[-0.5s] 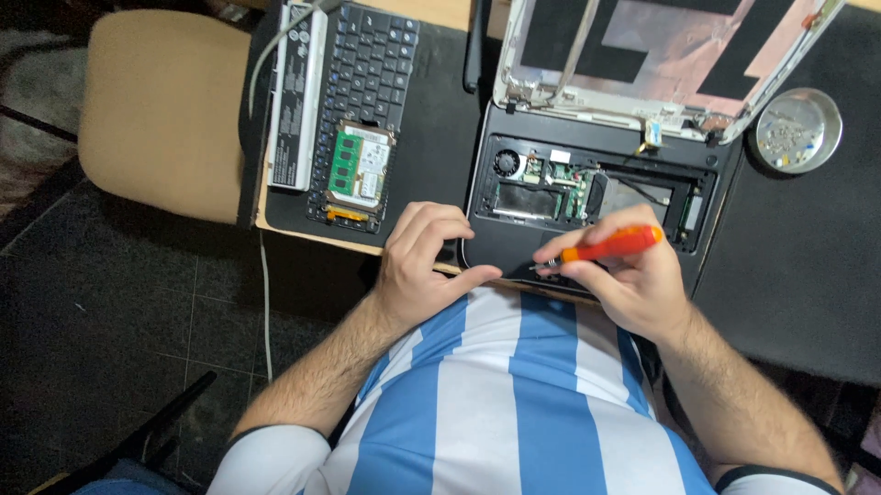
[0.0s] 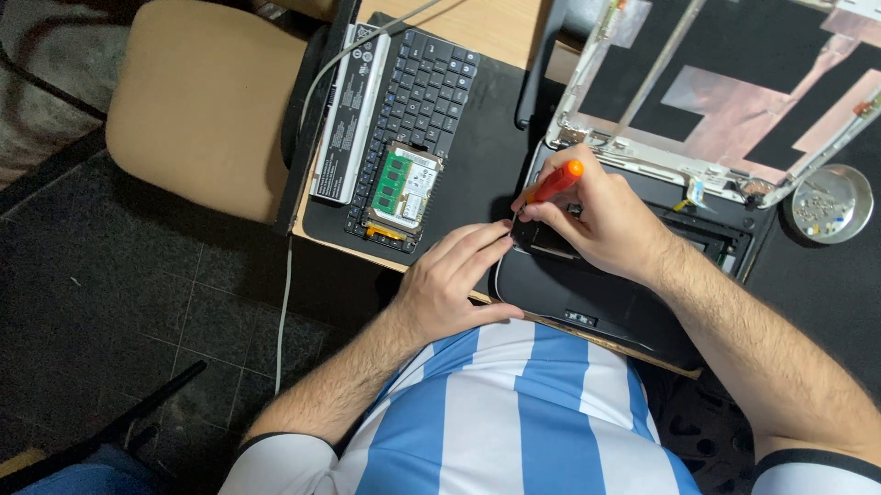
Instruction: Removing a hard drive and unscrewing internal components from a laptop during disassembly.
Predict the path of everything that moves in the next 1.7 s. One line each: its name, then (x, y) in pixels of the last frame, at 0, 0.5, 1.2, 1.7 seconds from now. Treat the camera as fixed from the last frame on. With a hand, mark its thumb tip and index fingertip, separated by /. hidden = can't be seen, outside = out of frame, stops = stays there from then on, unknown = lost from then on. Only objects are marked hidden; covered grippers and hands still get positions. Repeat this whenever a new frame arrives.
orange-red handled screwdriver: (551, 186) (546, 192) (496, 181) (484, 165)
right hand: (529, 206)/(538, 177) (536, 218)/(528, 197) (500, 212)/(510, 194) (488, 195)/(491, 181)

